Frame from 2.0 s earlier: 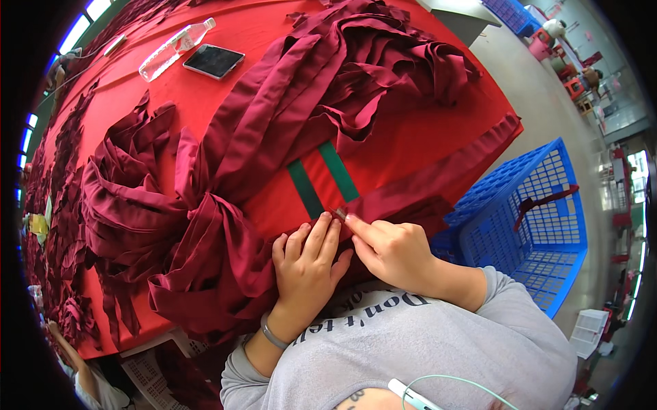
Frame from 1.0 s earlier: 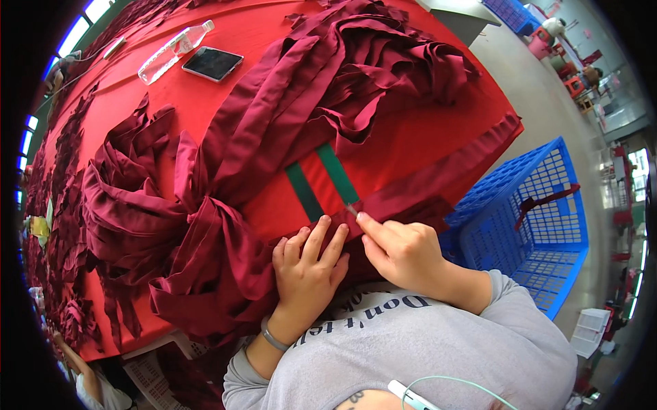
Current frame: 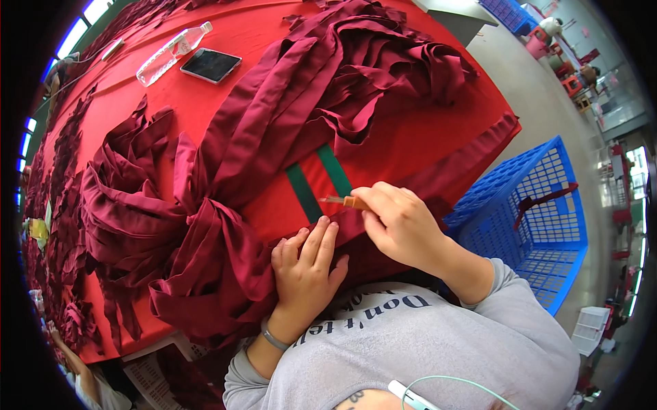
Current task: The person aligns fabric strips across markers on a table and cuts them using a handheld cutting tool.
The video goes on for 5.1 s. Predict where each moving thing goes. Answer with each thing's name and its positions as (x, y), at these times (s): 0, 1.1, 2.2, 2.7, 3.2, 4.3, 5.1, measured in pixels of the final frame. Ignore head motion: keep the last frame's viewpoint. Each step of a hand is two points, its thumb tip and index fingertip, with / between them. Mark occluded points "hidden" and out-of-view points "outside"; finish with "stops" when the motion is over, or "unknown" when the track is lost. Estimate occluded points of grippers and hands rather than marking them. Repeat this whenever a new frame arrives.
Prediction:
orange-handled seam ripper: (347, 202) (401, 200) (351, 254) hidden hidden (543, 131) (502, 94)
burgundy fabric strip: hidden hidden (322, 144) (383, 224) (381, 190) (416, 193) (398, 192)
left hand: (340, 257)/(334, 226) (139, 275)/(117, 254) (289, 310)/(292, 299) (266, 261)/(252, 267) (274, 246)/(269, 241) (279, 248)/(279, 233) (279, 249)/(277, 236)
right hand: (364, 213)/(357, 194) (384, 199)/(413, 208) (337, 232)/(301, 194) (501, 186)/(495, 179) (501, 129)/(501, 143) (534, 117)/(542, 112) (488, 100)/(496, 103)

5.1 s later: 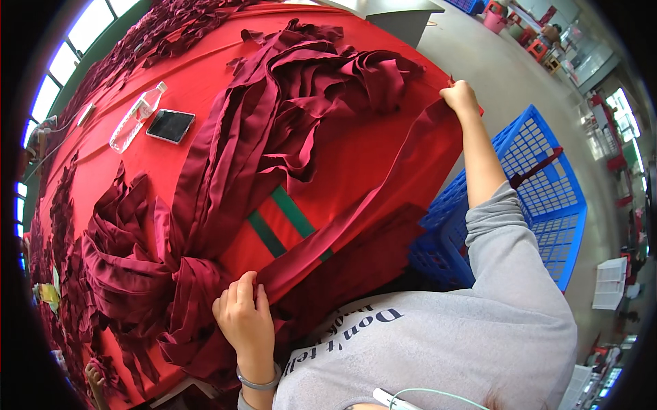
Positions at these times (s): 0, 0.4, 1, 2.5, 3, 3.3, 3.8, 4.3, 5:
orange-handled seam ripper: (452, 81) (420, 116) (311, 237) (313, 253) (305, 237) (304, 250) (308, 250) (311, 229) (313, 249)
burgundy fabric strip: (359, 210) (369, 200) (378, 195) (365, 205) stops
left hand: (257, 288)/(251, 277) (260, 288)/(254, 276) (305, 287)/(298, 264) (335, 296)/(298, 259) (333, 290)/(298, 260) (329, 288)/(298, 258) (327, 289)/(304, 258) stops
right hand: (438, 91)/(449, 91) (469, 104)/(473, 104) (339, 248)/(320, 221) (339, 274)/(321, 257) (327, 265)/(314, 240) (327, 272)/(313, 254) (333, 272)/(318, 254) (329, 261)/(315, 239) (337, 270)/(321, 252)

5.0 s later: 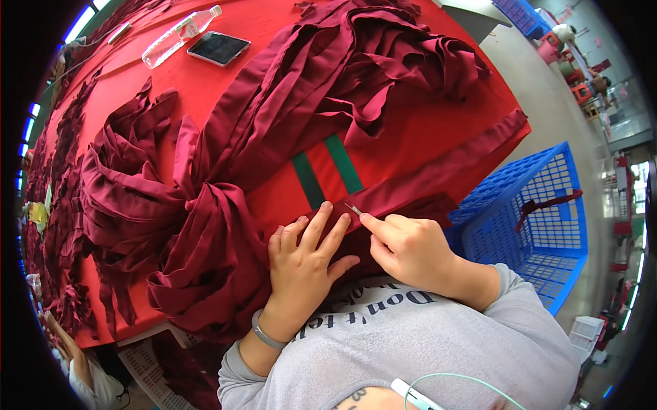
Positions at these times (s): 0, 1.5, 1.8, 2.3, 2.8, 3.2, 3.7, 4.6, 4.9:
orange-handled seam ripper: (355, 210) (412, 210) (420, 210) (347, 166) (360, 170) (398, 162) hidden hidden hidden
burgundy fabric strip: hidden hidden (287, 93) (317, 112) (333, 114) (354, 132) (378, 169) (406, 196) (422, 181)
left hand: (355, 258)/(345, 218) (260, 149)/(242, 116) (269, 152)/(260, 134) (286, 200)/(268, 204) (250, 170)/(212, 123) (290, 207)/(284, 203) (291, 270)/(269, 271) (299, 237)/(285, 232) (289, 237)/(291, 225)
right hand: (375, 238)/(365, 215) (390, 207)/(412, 213) (390, 202)/(418, 212) (314, 172)/(302, 191) (320, 165)/(324, 178) (377, 138)/(372, 144) (440, 107)/(417, 93) (534, 123)/(534, 125) (527, 118)/(535, 108)

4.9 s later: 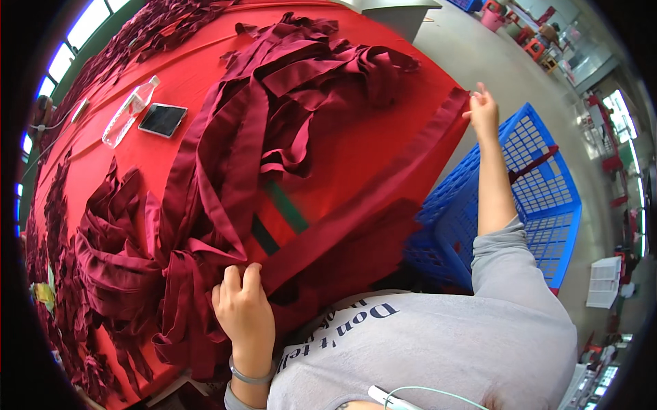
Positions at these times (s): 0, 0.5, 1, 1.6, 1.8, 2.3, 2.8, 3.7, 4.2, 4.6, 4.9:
orange-handled seam ripper: hidden (399, 128) (317, 243) (308, 250) (304, 247) (302, 246) (308, 250) (309, 245) (303, 243) (313, 247) (312, 221)
burgundy fabric strip: (370, 197) (351, 211) (367, 199) (363, 202) stops
left hand: (257, 280)/(256, 269) (305, 285)/(306, 264) (309, 279)/(307, 249) (310, 283)/(297, 252) (310, 282)/(298, 252) (306, 282)/(299, 249) (307, 284)/(304, 252) (309, 283)/(306, 253) (309, 283)/(306, 253) (309, 285)/(309, 251) (310, 284)/(312, 252)
right hand: (472, 96)/(478, 83) (390, 145)/(401, 115) (341, 267)/(326, 245) (332, 272)/(317, 252) (326, 269)/(312, 250) (327, 268)/(312, 251) (332, 267)/(316, 249) (332, 267)/(319, 249) (326, 266)/(313, 247) (336, 264)/(323, 246) (330, 246)/(320, 225)

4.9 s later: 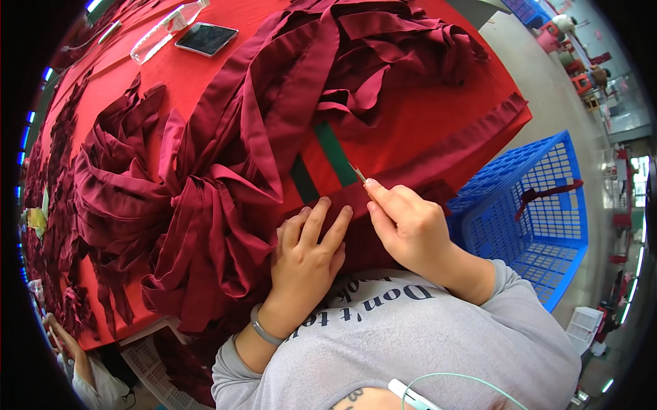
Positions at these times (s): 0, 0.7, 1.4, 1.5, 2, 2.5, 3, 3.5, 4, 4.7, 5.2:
orange-handled seam ripper: (360, 176) (344, 188) (368, 215) (366, 218) (422, 178) (406, 184) (389, 132) (555, 169) hidden hidden hidden
burgundy fabric strip: (416, 170) (426, 164) (428, 189) (428, 191) (380, 244) hidden hidden hidden hidden hidden hidden
burgundy fabric strip: (298, 97) (298, 97) (298, 97) (298, 97) (298, 97) (298, 97) (328, 165) (398, 144) (413, 171) (424, 206) (414, 162)
left hand: (335, 247)/(349, 211) (335, 245)/(335, 207) (360, 260)/(349, 239) (352, 263)/(342, 246) (321, 321)/(300, 305) (276, 197)/(253, 168) (278, 243)/(281, 238) (222, 197)/(188, 163) (214, 196)/(197, 164) (291, 245)/(279, 224) (212, 213)/(196, 211)
right hand: (373, 208)/(370, 182) (359, 196)/(352, 179) (353, 234)/(361, 236) (353, 237)/(363, 239) (401, 194)/(396, 202) (372, 195)/(354, 206) (383, 101)/(350, 104) (579, 145)/(560, 114) (609, 213)/(609, 202) (583, 153)/(580, 149) (597, 182)/(595, 178)

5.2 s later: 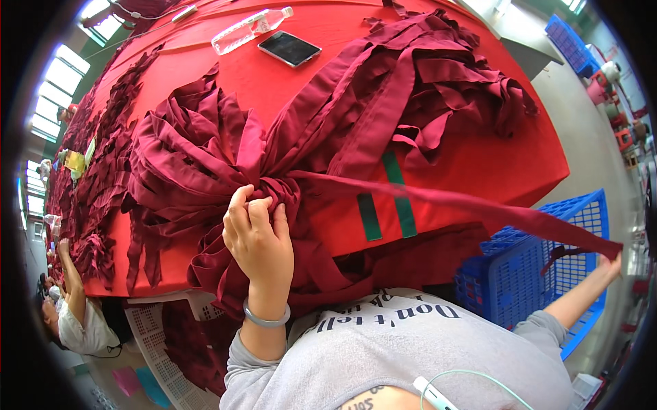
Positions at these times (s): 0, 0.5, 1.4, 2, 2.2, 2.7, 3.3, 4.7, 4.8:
orange-handled seam ripper: hidden hidden (584, 168) (583, 167) (582, 167) (559, 162) (569, 163) (441, 215) (413, 224)
burgundy fabric strip: (457, 203) (463, 222) (443, 213) (462, 219) (457, 213) (453, 205) (457, 207) (481, 205) (470, 209)
left hand: (281, 205)/(269, 199) (403, 232)/(408, 194) (327, 247)/(327, 223) (358, 246)/(360, 243) (366, 237)/(366, 240) (342, 229)/(338, 226) (353, 231)/(351, 225) (375, 253)/(391, 227) (379, 256)/(389, 226)
right hand: (620, 246)/(619, 242) (625, 269)/(623, 264) (571, 155)/(573, 162) (568, 155)/(570, 158) (565, 155)/(569, 159) (551, 162)/(555, 163) (567, 165)/(564, 167) (434, 225)/(442, 201) (417, 247)/(419, 217)

